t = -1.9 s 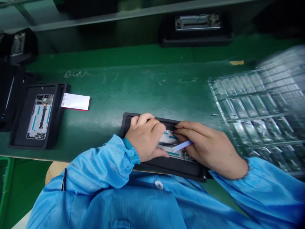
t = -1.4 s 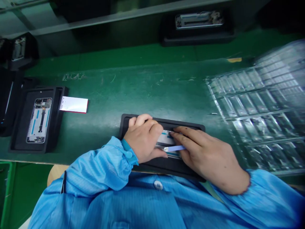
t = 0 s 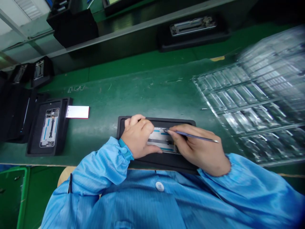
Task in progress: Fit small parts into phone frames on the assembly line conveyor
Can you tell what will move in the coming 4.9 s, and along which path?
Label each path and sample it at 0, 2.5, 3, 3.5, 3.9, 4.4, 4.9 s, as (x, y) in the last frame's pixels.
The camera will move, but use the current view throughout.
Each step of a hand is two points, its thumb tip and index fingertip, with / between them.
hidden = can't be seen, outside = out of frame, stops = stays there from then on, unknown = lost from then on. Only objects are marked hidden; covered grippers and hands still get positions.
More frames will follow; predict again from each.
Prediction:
purple pry tool: (192, 136) hidden (204, 108) (206, 100) (204, 151) (167, 148) (171, 149)
black tray with phone frame: (159, 142) hidden (169, 33) stops
black tray with phone frame: (49, 127) (54, 123) (29, 128) (170, 145) (170, 149) (172, 148) (172, 147)
left hand: (162, 154)/(153, 133) (60, 134)/(54, 136) (49, 145)/(43, 142) (155, 161)/(152, 159) (163, 152)/(154, 137) (162, 149)/(155, 136) (167, 154)/(156, 138)

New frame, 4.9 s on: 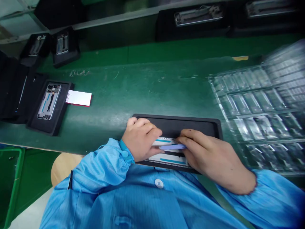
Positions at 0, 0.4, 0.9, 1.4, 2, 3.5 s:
purple pry tool: (173, 147) (171, 139) (229, 130) (221, 153) (223, 150) (206, 161)
black tray with phone frame: (175, 144) (175, 145) (180, 144) (168, 140) stops
left hand: (168, 151)/(159, 134) (164, 149)/(158, 135) (162, 148)/(156, 133) (162, 149)/(156, 133) stops
right hand: (184, 143)/(176, 139) (182, 138)/(174, 136) (206, 135)/(197, 130) (193, 146)/(190, 145) (193, 143)/(191, 145) (186, 149)/(183, 147)

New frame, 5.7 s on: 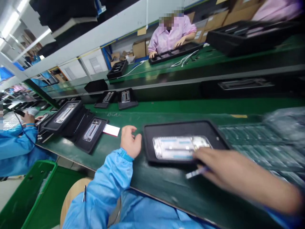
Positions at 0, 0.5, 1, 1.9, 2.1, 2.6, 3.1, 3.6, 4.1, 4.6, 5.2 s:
purple pry tool: (197, 172) (203, 94) outside outside outside (228, 179) (197, 172) (200, 175) (201, 186) (201, 185) (202, 188)
black tray with phone frame: (185, 145) (185, 87) (195, 96) stops
black tray with phone frame: (127, 98) (130, 92) (132, 94) (193, 176) (187, 182) (195, 182) (190, 181) stops
left hand: (136, 136)/(136, 130) (139, 101)/(133, 99) (143, 102)/(138, 100) (154, 196)/(154, 200) (147, 195)/(148, 197) (190, 194)/(180, 165) (187, 181)/(183, 166) stops
right hand: (192, 149)/(191, 148) (215, 98)/(215, 97) outside (295, 174)/(299, 176) (276, 181)/(278, 180) (222, 176)/(215, 175) (202, 174)/(192, 167) (204, 176)/(196, 171) (204, 181)/(195, 175) (202, 179)/(198, 176) (203, 179)/(198, 175)

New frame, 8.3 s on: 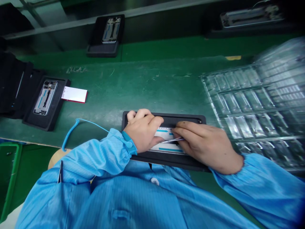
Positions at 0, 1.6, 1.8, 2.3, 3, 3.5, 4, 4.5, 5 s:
purple pry tool: (173, 140) (282, 119) (219, 127) (213, 133) (206, 135) (213, 136) (243, 151) (164, 156) hidden
black tray with phone frame: (165, 140) (166, 139) (166, 140) (166, 140) (165, 140) (165, 140) (165, 141) (163, 133) hidden
black tray with phone frame: (108, 34) (108, 34) (108, 34) (108, 34) (108, 34) (108, 34) (108, 34) (108, 34) (142, 14)
left hand: (161, 137)/(160, 124) (161, 138)/(160, 125) (162, 138)/(161, 127) (162, 138)/(161, 127) (162, 138)/(160, 128) (162, 138)/(159, 129) (156, 129)/(154, 123) (118, 109)/(118, 106) (160, 48)/(150, 39)
right hand: (177, 133)/(170, 129) (238, 123)/(219, 118) (197, 128)/(190, 134) (185, 130)/(182, 131) (180, 130)/(178, 130) (184, 131)/(182, 131) (201, 143)/(197, 143) (179, 147)/(172, 149) unknown

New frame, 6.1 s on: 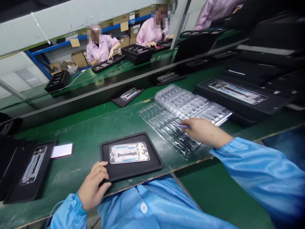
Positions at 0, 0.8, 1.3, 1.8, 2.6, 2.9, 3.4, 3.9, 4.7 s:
purple pry tool: (184, 127) (180, 122) (155, 139) (143, 156) (144, 147) (146, 148) (136, 151) (133, 153) (134, 155)
thin small cable: hidden hidden hidden (137, 156) (137, 152) (135, 148) hidden hidden hidden
left hand: (107, 177)/(108, 178) (118, 152)/(117, 153) (144, 152)/(140, 146) (142, 157)/(140, 156) (135, 151)/(137, 154) (133, 148)/(134, 149) (132, 156)/(126, 145) (133, 158)/(127, 146) (133, 159)/(126, 145)
right hand: (183, 126)/(181, 126) (177, 122)/(181, 126) (151, 141)/(152, 145) (145, 155)/(141, 156) (136, 151)/(134, 148) (138, 149)/(136, 150) (139, 145)/(135, 145) (136, 146)/(134, 145) (138, 149)/(133, 147)

